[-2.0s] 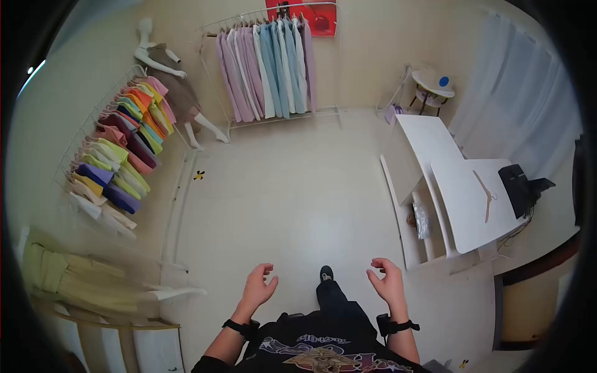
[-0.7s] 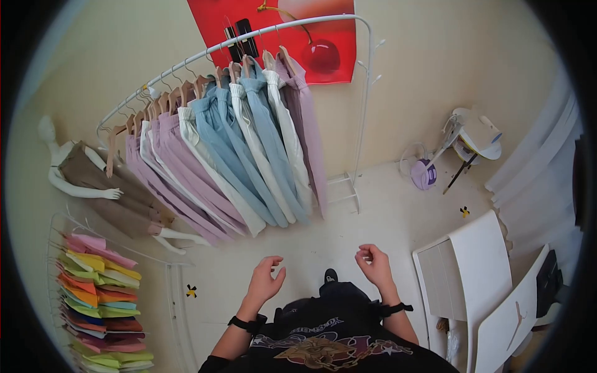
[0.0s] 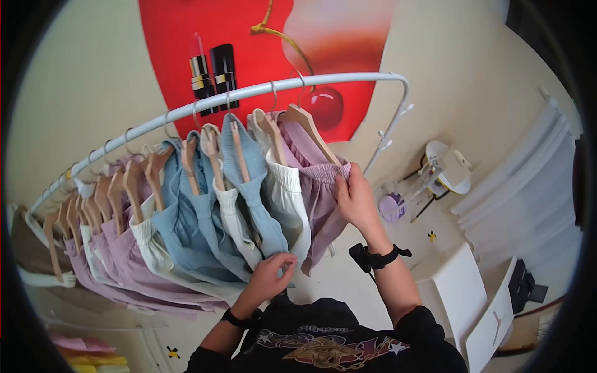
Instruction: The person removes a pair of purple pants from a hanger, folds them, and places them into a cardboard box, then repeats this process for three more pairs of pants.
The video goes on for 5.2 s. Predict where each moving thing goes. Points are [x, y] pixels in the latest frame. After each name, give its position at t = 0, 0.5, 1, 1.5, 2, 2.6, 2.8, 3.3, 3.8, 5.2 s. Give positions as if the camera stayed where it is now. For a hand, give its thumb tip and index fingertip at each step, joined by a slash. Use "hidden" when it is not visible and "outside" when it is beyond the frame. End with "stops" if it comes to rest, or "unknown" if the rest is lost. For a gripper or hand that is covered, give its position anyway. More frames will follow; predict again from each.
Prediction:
purple pants: [319, 200] [357, 244] [346, 321] [365, 356] outside [426, 353] [424, 352] [420, 362] [426, 363] [435, 366]
wooden hanger: [304, 121] [453, 241] [425, 332] outside outside [513, 344] [507, 328] [494, 319] stops
left hand: [292, 267]/[293, 258] [370, 235]/[377, 215] [416, 315]/[423, 310] [455, 351]/[456, 352] [480, 360]/[480, 361] [496, 349]/[495, 349] [498, 347]/[497, 346] [498, 344]/[497, 343] [504, 345]/[503, 345] [491, 372]/[489, 372]
right hand: [339, 176]/[343, 171] [451, 286]/[459, 284] [422, 359]/[428, 361] outside outside [510, 348]/[512, 348] [503, 336]/[506, 335] [491, 327]/[494, 325] [496, 342]/[499, 331] outside

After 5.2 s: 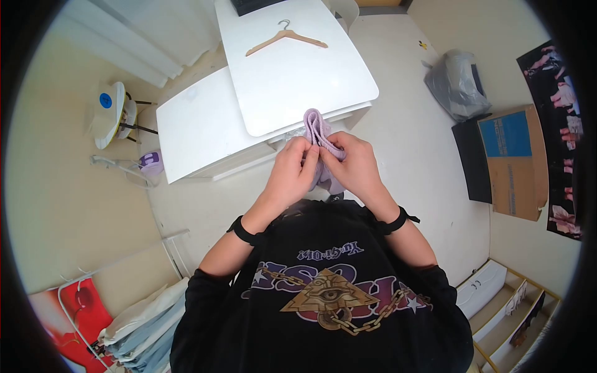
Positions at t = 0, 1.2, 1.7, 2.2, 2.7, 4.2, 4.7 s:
purple pants: [322, 154] [502, 187] [515, 228] [495, 208] [537, 202] [539, 135] [513, 137]
left hand: [316, 149]/[309, 155] [437, 127]/[449, 150] [473, 184]/[472, 196] [517, 177]/[513, 194] [540, 183]/[532, 197] [539, 129]/[537, 130] [511, 133]/[505, 118]
right hand: [323, 149]/[331, 144] [557, 251]/[560, 245] [549, 259]/[548, 251] [498, 219]/[489, 222] [537, 231]/[526, 215] [539, 142]/[537, 141] [513, 147]/[513, 152]

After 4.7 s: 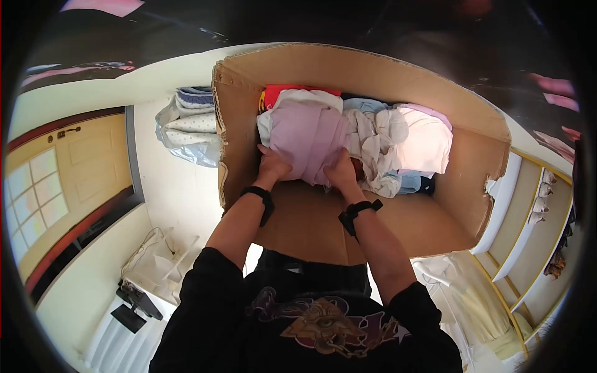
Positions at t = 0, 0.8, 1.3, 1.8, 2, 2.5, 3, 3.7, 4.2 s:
purple pants: [308, 140] [279, 258] hidden hidden hidden hidden hidden hidden hidden
left hand: [289, 166]/[259, 147] [269, 308]/[257, 301] [333, 360]/[333, 358] [356, 367]/[357, 366] outside outside outside outside outside
right hand: [324, 165]/[341, 150] [314, 281]/[302, 264] [298, 358]/[292, 357] outside outside outside outside outside outside

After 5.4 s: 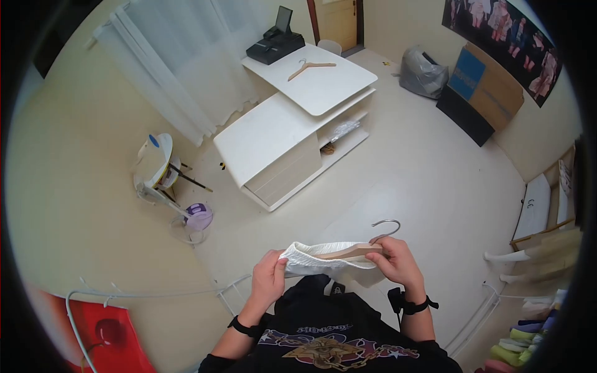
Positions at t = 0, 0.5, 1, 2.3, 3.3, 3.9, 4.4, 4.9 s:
white pants: [322, 261] [382, 217] [368, 183] [356, 155] [366, 158] [380, 146] [408, 163] [431, 169]
wooden hanger: [359, 250] [425, 150] [419, 73] [308, 62] [308, 67] stops
left hand: [285, 258]/[288, 255] [341, 144]/[346, 143] [366, 103]/[370, 100] [337, 65]/[333, 66] [341, 56]/[336, 56] [366, 79]/[363, 75] [409, 79]/[410, 76] [468, 78]/[470, 76]
right hand: [367, 256]/[371, 248] [427, 162]/[429, 160] [416, 82]/[425, 76] [313, 64]/[311, 60] [348, 72]/[341, 74] [396, 59]/[385, 59] [451, 82]/[442, 77] [475, 79]/[471, 72]

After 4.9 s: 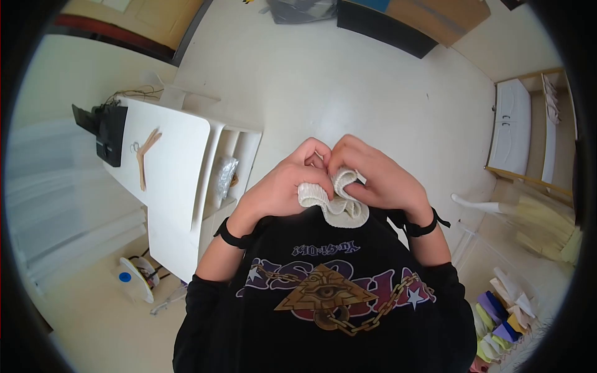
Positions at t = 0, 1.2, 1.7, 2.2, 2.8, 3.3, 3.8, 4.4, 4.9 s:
white pants: [336, 200] outside outside outside outside outside outside hidden outside
left hand: [325, 201]/[329, 200] outside outside outside outside outside outside unknown
right hand: [349, 190]/[334, 181] [437, 2]/outside outside unknown

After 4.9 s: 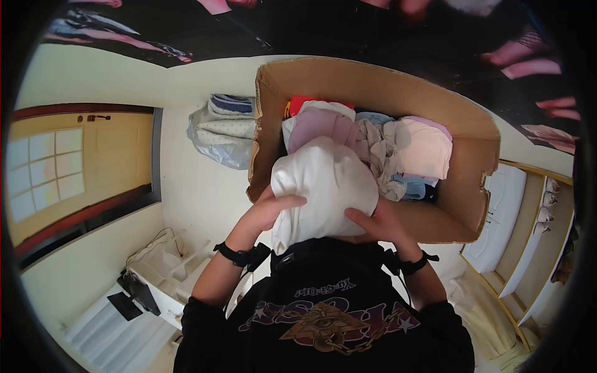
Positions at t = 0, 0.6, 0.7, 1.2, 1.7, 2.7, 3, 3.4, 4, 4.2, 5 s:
white pants: [323, 191] [328, 134] [328, 130] [276, 170] hidden hidden hidden hidden hidden hidden hidden
left hand: [302, 202]/[304, 173] [297, 150]/[281, 139] [314, 151]/[304, 133] [220, 218]/[214, 210] [301, 354]/[300, 353] outside outside outside outside outside outside
right hand: [348, 212]/[344, 195] [339, 174]/[350, 160] [336, 165]/[351, 141] [274, 173]/[262, 152] [253, 340]/[248, 339] outside outside outside outside outside outside

